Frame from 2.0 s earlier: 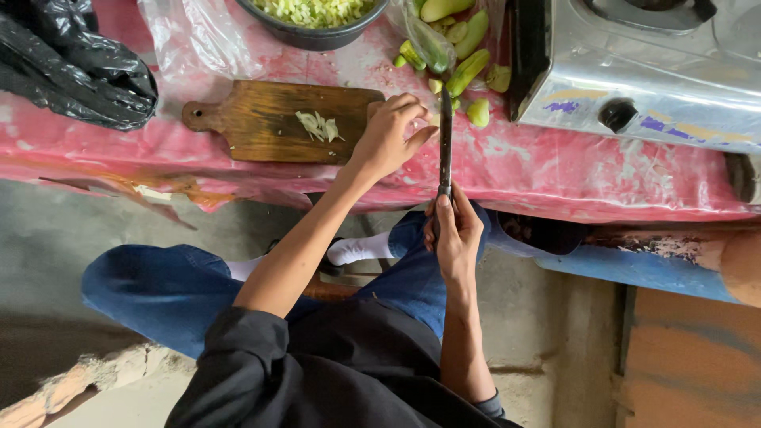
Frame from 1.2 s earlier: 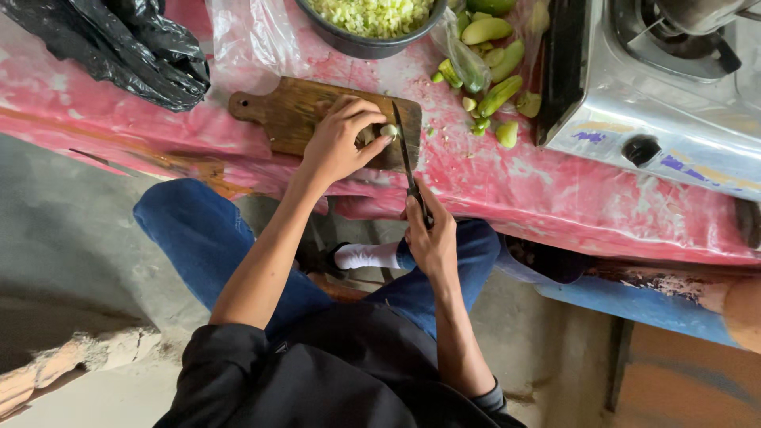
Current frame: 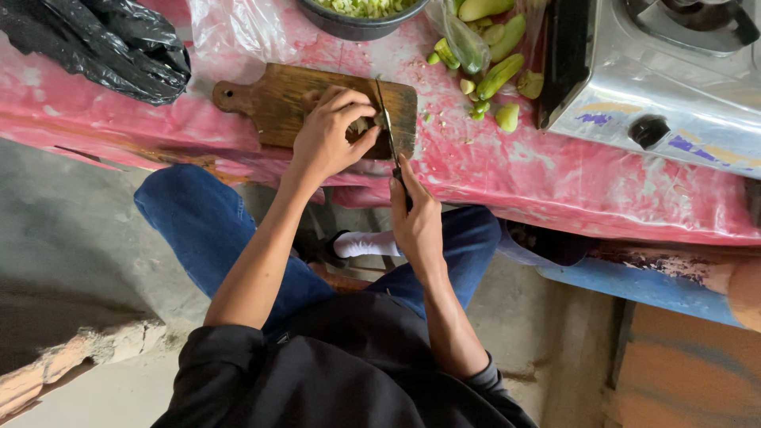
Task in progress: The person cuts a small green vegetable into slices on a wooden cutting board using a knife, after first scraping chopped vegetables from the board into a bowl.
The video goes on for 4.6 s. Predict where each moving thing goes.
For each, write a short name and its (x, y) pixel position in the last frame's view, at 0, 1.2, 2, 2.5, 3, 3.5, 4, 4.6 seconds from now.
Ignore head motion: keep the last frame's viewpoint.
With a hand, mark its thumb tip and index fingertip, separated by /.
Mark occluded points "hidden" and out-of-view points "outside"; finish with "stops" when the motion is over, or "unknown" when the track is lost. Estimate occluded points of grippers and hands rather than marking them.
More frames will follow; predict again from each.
black-handled kitchen knife: (394, 152) (391, 136) (389, 150) (384, 149) (403, 141) (376, 144) (374, 148) (394, 138)
left hand: (376, 131)/(371, 116) (373, 131)/(368, 120) (367, 131)/(363, 123) (366, 127)/(361, 124) (364, 129)/(362, 124) (360, 124)/(365, 111) (368, 147)/(375, 140) (365, 140)/(369, 105)
right hand: (394, 181)/(403, 156) (394, 166)/(402, 144) (391, 181)/(400, 155) (387, 181)/(395, 156) (401, 174)/(409, 150) (377, 174)/(385, 149) (377, 177)/(384, 147) (393, 176)/(400, 152)

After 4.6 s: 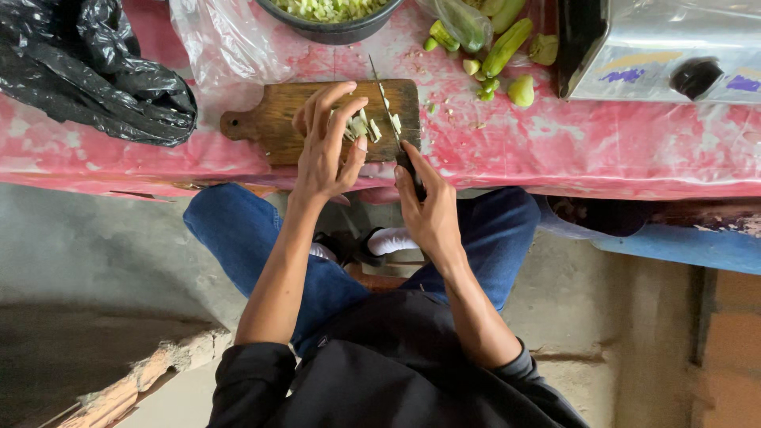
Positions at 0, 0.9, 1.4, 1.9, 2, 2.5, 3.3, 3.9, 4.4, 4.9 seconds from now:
black-handled kitchen knife: (396, 131) (380, 143) (371, 142) (374, 142) (375, 144) (415, 135) (406, 136) (417, 136) (412, 137) (407, 142)
left hand: (365, 139)/(363, 100) (374, 134)/(366, 97) (384, 142)/(375, 125) (381, 155)/(380, 144) (384, 155)/(380, 143) (374, 140)/(367, 104) (374, 128)/(361, 122) (365, 128)/(360, 121) (381, 123)/(369, 117) (379, 119)/(374, 118)
right hand: (400, 172)/(405, 144) (387, 179)/(392, 148) (382, 182)/(386, 150) (381, 179)/(395, 146) (381, 180)/(400, 149) (416, 170)/(423, 146) (412, 169)/(413, 144) (422, 169)/(425, 143) (418, 173)/(421, 147) (416, 181)/(422, 153)

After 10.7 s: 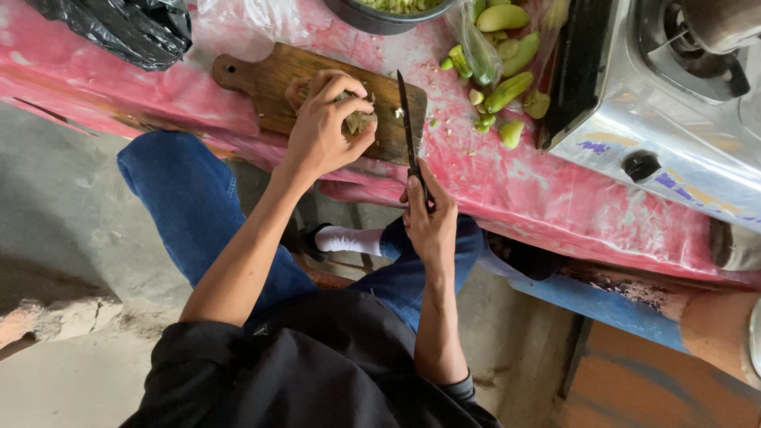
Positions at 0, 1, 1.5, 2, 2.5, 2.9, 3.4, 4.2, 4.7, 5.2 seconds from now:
black-handled kitchen knife: (410, 147) (401, 153) (399, 152) (398, 148) (396, 147) (402, 142) (394, 151) stops
right hand: (411, 179)/(416, 158) (402, 187)/(408, 165) (401, 182)/(409, 159) (401, 178)/(408, 157) (400, 180)/(406, 159) (402, 176)/(408, 155) (396, 183)/(403, 162) stops

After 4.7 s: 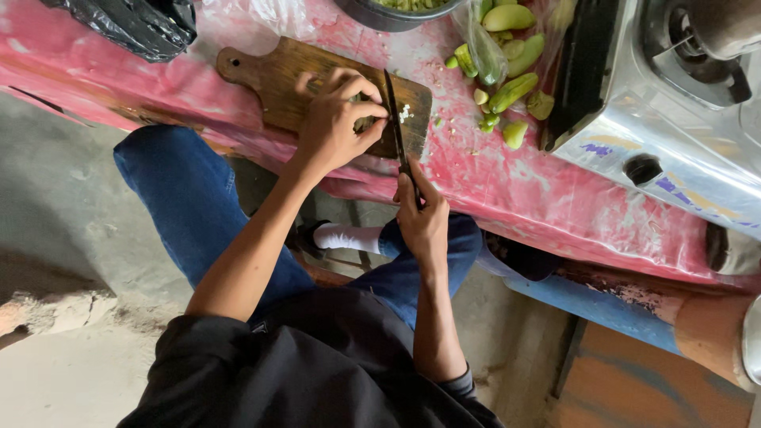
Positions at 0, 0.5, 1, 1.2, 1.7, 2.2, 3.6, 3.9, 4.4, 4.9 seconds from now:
black-handled kitchen knife: (400, 145) (398, 144) (404, 144) (396, 151) (408, 148) (402, 153) (403, 141) (401, 147) (408, 168) (421, 170)
left hand: (384, 122)/(381, 120) (383, 122)/(380, 120) (380, 114)/(380, 108) (377, 105)/(379, 97) (379, 124)/(375, 120) (377, 123)/(373, 118) (388, 141)/(401, 122) (398, 145)/(403, 132) (400, 125)/(398, 108) (382, 109)/(389, 94)
right hand: (402, 176)/(407, 156) (400, 177)/(408, 156) (405, 178)/(411, 156) (401, 182)/(405, 161) (411, 179)/(412, 160) (403, 184)/(409, 162) (401, 179)/(416, 155) (399, 180)/(415, 156) (410, 204)/(425, 180) (421, 203)/(430, 182)

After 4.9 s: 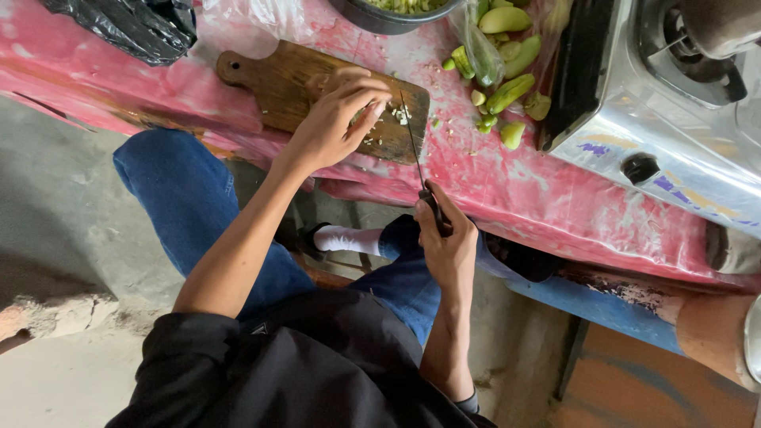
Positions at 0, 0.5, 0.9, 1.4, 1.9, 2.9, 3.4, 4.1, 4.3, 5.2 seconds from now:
black-handled kitchen knife: (420, 171) (401, 166) (400, 164) (397, 148) (397, 147) (401, 167) (399, 165) (406, 162) (405, 165) (409, 155)
left hand: (380, 110)/(387, 95) (372, 102)/(374, 93) (376, 114)/(370, 106) (370, 123)/(362, 112) (371, 126)/(362, 115) (373, 123)/(367, 124) (374, 124)/(370, 123) (377, 128)/(374, 121) (380, 128)/(375, 124) (377, 131)/(372, 130)
right hand: (420, 204)/(429, 182) (406, 199)/(404, 182) (405, 193)/(403, 179) (402, 176)/(395, 170) (404, 177)/(404, 162) (404, 200)/(408, 184) (403, 198)/(410, 181) (407, 194)/(414, 177) (407, 196)/(413, 178) (408, 189)/(416, 167)

